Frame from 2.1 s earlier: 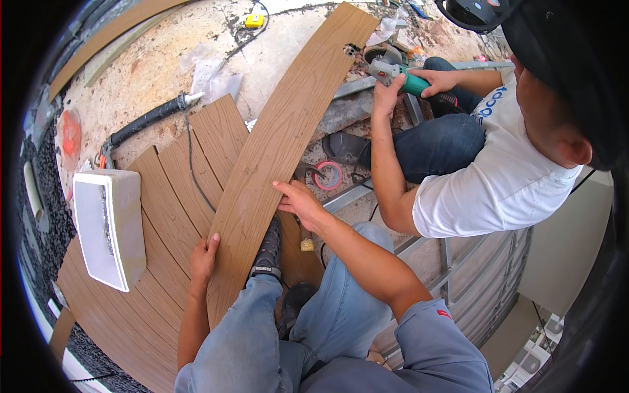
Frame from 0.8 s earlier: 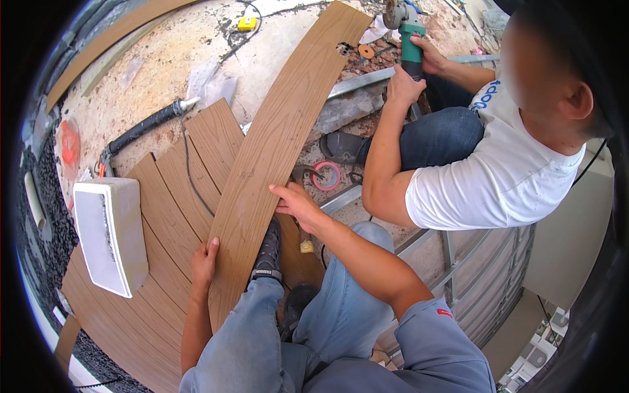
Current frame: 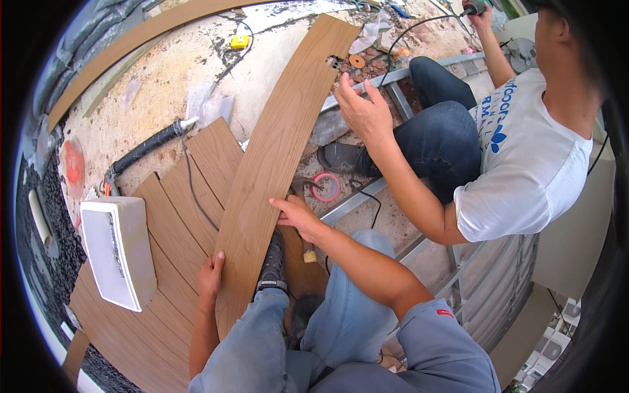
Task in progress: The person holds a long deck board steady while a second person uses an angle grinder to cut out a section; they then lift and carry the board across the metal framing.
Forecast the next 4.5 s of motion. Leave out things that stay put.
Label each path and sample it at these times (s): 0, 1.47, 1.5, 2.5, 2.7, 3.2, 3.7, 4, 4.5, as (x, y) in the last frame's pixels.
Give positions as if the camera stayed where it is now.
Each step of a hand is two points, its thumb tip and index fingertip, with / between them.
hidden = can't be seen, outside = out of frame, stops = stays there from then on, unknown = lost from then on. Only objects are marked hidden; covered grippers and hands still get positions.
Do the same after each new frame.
long brown notched deck board: (267, 171) (265, 169) (265, 169) (266, 165) (262, 174) (236, 303) (286, 267) (337, 239) (325, 341)
left hand: (221, 253)/(219, 265) (218, 251)/(220, 260) (218, 251)/(220, 260) (215, 266)/(216, 273) (209, 267)/(210, 279) (200, 324)/(207, 326) outside/(211, 388) (223, 388)/(221, 388) outside
right hand: (273, 197)/(271, 199) (270, 200)/(269, 199) (270, 200)/(269, 199) (271, 206)/(272, 192) (279, 192)/(280, 175) (225, 145)/(241, 137) (451, 44)/(421, 40) (274, 390)/(265, 367) outside/(275, 391)

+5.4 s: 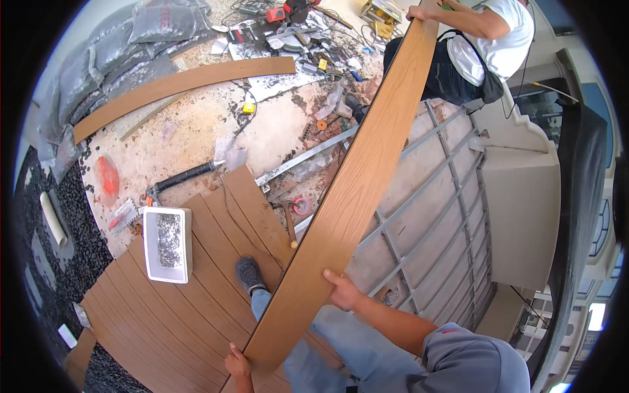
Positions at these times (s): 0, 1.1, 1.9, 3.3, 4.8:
long brown notched deck board: (349, 206) (345, 173) (327, 191) (326, 148) (294, 142)
left hand: (231, 345)/(240, 358) (236, 321)/(232, 332) (224, 348)/(224, 354) (268, 279)/(264, 291) (246, 247)/(236, 262)
right hand: (323, 273)/(313, 266) (341, 227)/(326, 224) (309, 245)/(294, 244) (317, 186)/(307, 189) (284, 172)/(280, 172)

